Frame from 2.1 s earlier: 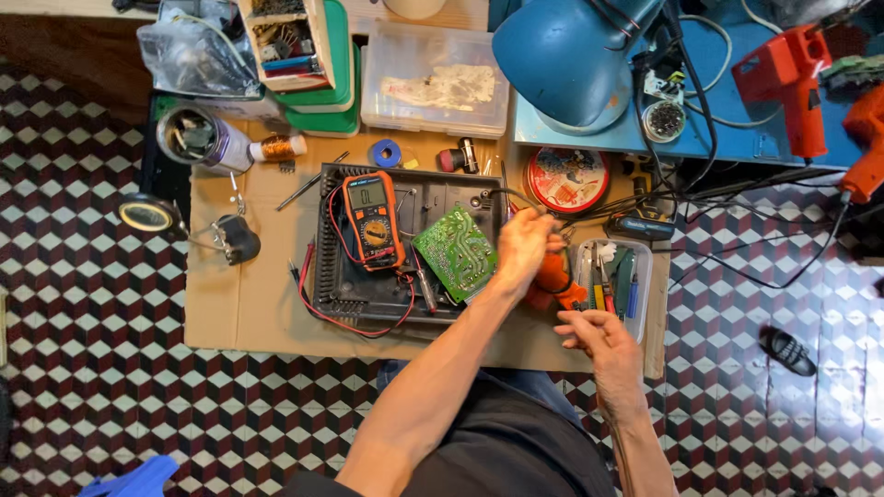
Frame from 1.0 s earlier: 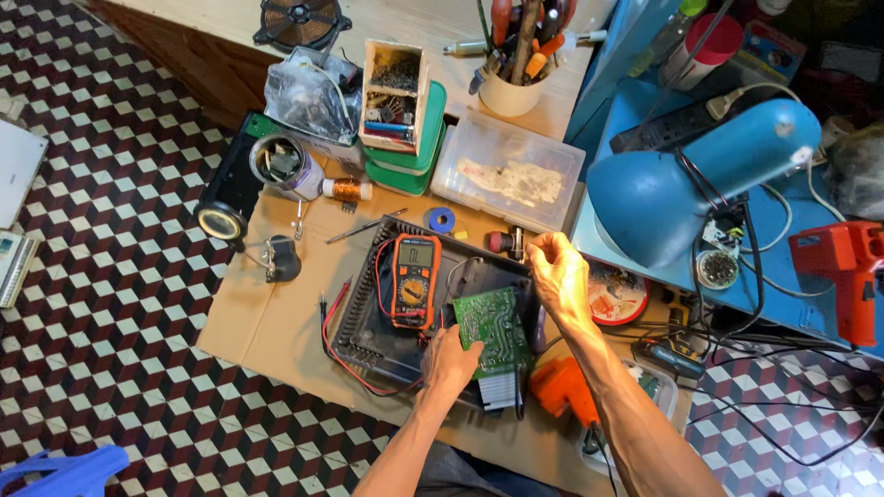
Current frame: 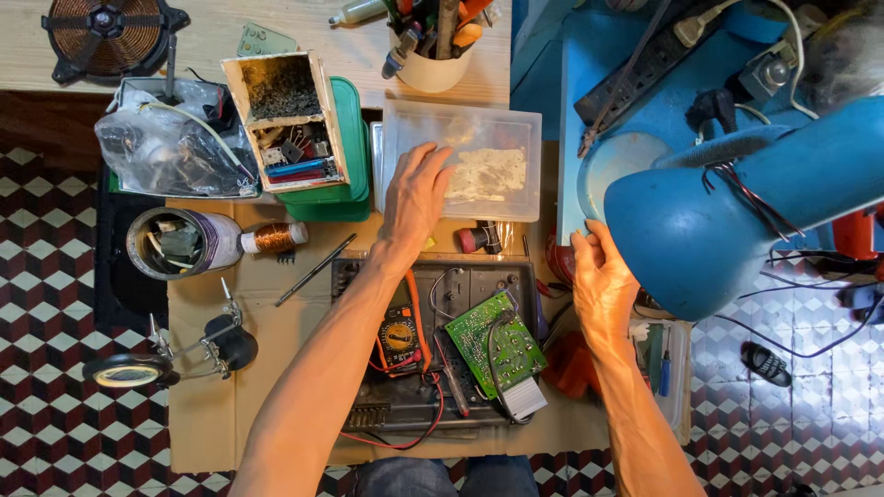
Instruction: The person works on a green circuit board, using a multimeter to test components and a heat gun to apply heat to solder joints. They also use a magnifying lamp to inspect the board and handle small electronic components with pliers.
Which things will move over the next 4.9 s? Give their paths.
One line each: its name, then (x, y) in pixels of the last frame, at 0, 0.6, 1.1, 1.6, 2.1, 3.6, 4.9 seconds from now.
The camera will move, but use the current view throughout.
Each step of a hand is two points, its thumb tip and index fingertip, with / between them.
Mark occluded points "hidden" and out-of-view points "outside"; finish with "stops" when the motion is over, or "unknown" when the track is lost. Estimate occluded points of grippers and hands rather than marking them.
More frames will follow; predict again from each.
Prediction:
green circuit board with heatsink: (496, 347) (498, 356) (512, 357) (554, 368) (570, 366) (550, 385) (505, 367)
thick black power cable: (492, 359) (539, 351) (570, 344) (621, 359) (630, 353) (598, 352) (542, 343)
left hand: (444, 172)/(444, 151) (484, 386)/(464, 370) (486, 360)/(478, 362) (544, 358)/(533, 342) (574, 355)/(567, 329) (544, 362)/(541, 336) (482, 369)/(448, 346)
right hand: (581, 234)/(589, 225) (520, 358)/(547, 330) (551, 351)/(549, 351) (598, 368)/(581, 362) (606, 364)/(593, 350) (583, 359)/(573, 362) (533, 357)/(543, 359)

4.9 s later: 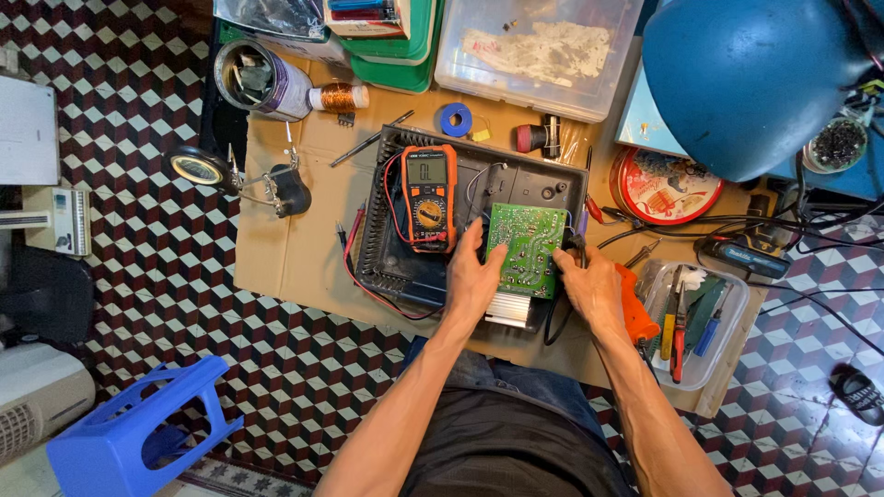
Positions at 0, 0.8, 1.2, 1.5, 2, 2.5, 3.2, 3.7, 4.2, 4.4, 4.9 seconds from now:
red multimeter probe: (355, 229) (355, 229) (365, 223) (376, 227) (556, 228) (541, 230) stops
black multimeter probe: (343, 239) (344, 236) (346, 234) (347, 252) (504, 207) stops
thick black power cable: (577, 257) (585, 282) stops
left hand: (502, 248)/(476, 222) (356, 238)/(346, 238) (358, 243)/(357, 242) (363, 266)/(355, 256) (509, 215)/(506, 214) (507, 222)/(507, 214) stops
right hand: (558, 252)/(570, 263) (428, 272)/(433, 261) (366, 225)/(369, 227) (366, 230)/(382, 219) (559, 226)/(558, 211) (539, 223)/(541, 217) stops

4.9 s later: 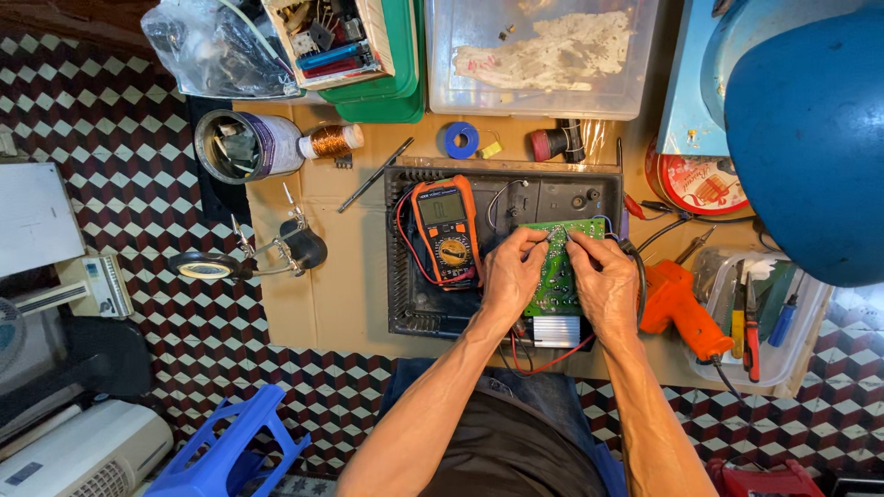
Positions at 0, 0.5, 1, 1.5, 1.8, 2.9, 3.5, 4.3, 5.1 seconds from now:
green circuit board with heatsink: (557, 269) (557, 269) (557, 269) (557, 269) (557, 269) (557, 269) (557, 269) (557, 269) (535, 263)
red multimeter probe: (573, 242) (571, 241) (572, 241) (572, 241) (572, 240) (571, 238) (570, 236) (565, 237) (380, 279)
black multimeter probe: (536, 244) (535, 243) (534, 244) (535, 243) (535, 243) (534, 243) (534, 243) (538, 240) (364, 299)
left hand: (543, 245)/(541, 233) (543, 244)/(540, 235) (543, 245)/(540, 236) (543, 244)/(539, 236) (541, 244)/(539, 236) (543, 243)/(540, 235) (542, 243)/(540, 235) (546, 240)/(542, 232) (516, 233)/(502, 199)
right hand: (572, 247)/(573, 234) (572, 247)/(572, 236) (573, 245)/(574, 235) (571, 246)/(572, 234) (571, 245)/(572, 233) (573, 243)/(575, 232) (572, 242)/(571, 232) (570, 247)/(568, 234) (566, 377)/(573, 352)

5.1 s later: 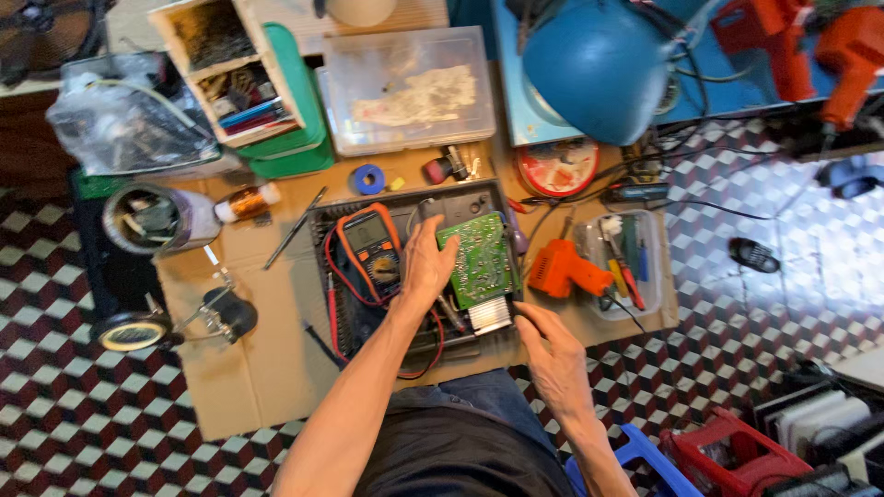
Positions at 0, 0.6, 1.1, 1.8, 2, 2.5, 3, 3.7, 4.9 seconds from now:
green circuit board with heatsink: (478, 260) (502, 264) (532, 285) (548, 244) (534, 224) (558, 230) (548, 248) (545, 305) (558, 305)
orange soldering gun: (564, 269) (587, 264) (582, 271) (803, 362) (733, 342) (679, 268) (683, 277) (668, 284) (702, 325)
left hand: (457, 237)/(439, 215) (490, 239)/(479, 234) (519, 269)/(503, 252) (545, 258)/(542, 229) (532, 228)/(523, 202) (544, 204)/(538, 181) (529, 212)/(523, 191) (523, 267)/(522, 244) (477, 237)/(542, 239)
right hand: (525, 323)/(524, 305) (603, 276)/(607, 250) (608, 279)/(603, 257) (716, 347)/(714, 320) (652, 335)/(650, 308) (614, 290)/(608, 289) (621, 303)/(621, 302) (607, 306)/(613, 266) (688, 337)/(644, 298)

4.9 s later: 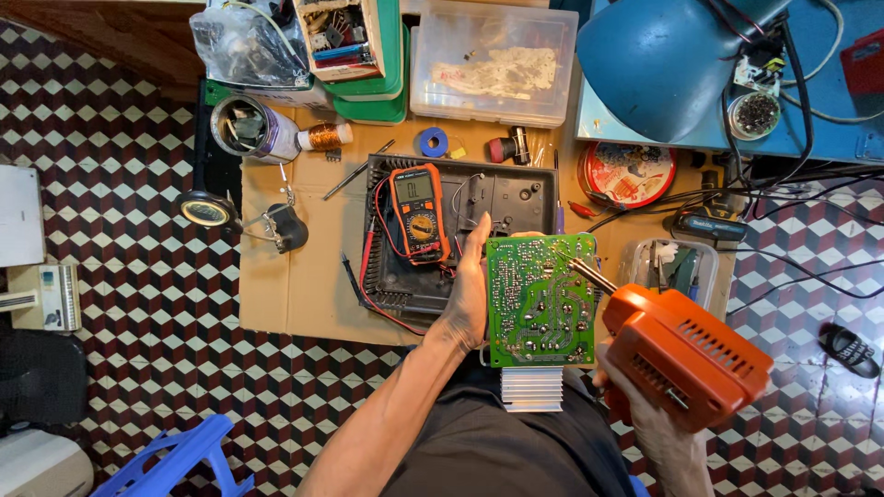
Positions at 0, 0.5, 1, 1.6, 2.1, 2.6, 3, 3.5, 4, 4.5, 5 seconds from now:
orange soldering gun: (680, 356) (672, 340) (669, 336) (668, 336) (667, 338) (668, 335) (670, 337) (675, 339) (676, 344) (686, 339) (689, 334)
left hand: (483, 221)/(545, 238) (490, 219)/(549, 238) (490, 220)/(549, 236) (491, 218)/(549, 238) (492, 219)/(548, 237) (492, 218)/(548, 238) (496, 217)/(553, 238) (501, 217)/(551, 238) (501, 217)/(550, 240) (497, 213)/(559, 239) (494, 211)/(557, 237)
right hand: (663, 366)/(632, 320) (626, 335)/(613, 304) (612, 341)/(630, 301) (598, 341)/(616, 304) (600, 344)/(627, 300) (600, 343)/(627, 299) (615, 346)/(642, 313) (621, 356)/(642, 321) (622, 359)/(644, 325) (624, 352)/(643, 323) (617, 339)/(630, 307)

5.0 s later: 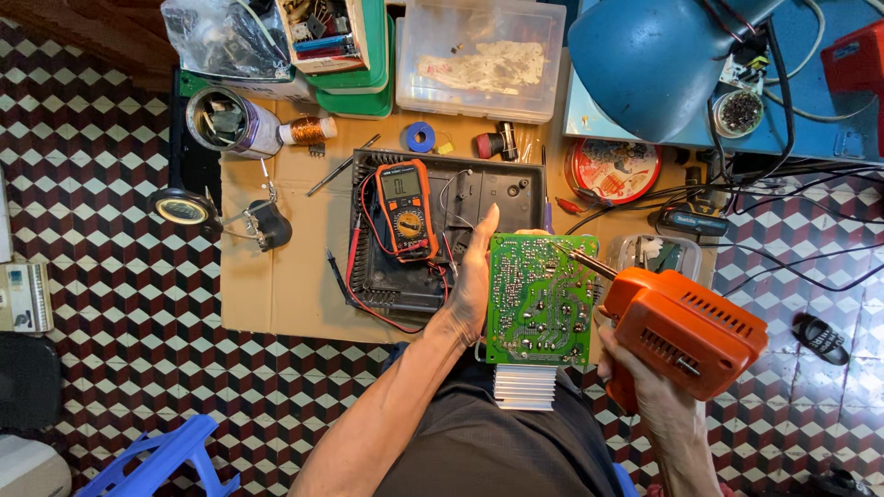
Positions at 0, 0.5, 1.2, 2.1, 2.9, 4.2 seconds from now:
green circuit board with heatsink: (540, 300) (541, 300) (541, 300) (524, 300) (532, 295) (516, 298)
orange soldering gun: (681, 333) (682, 332) (684, 324) (813, 184) (681, 324) (812, 241)
left hand: (488, 210)/(552, 237) (492, 209)/(550, 238) (493, 211)/(549, 238) (475, 213)/(533, 237) (473, 210)/(536, 232) (473, 216)/(526, 239)
right hand: (610, 338)/(623, 306) (610, 336)/(617, 309) (612, 334)/(608, 315) (743, 185)/(745, 189) (612, 334)/(612, 313) (731, 227)/(735, 228)

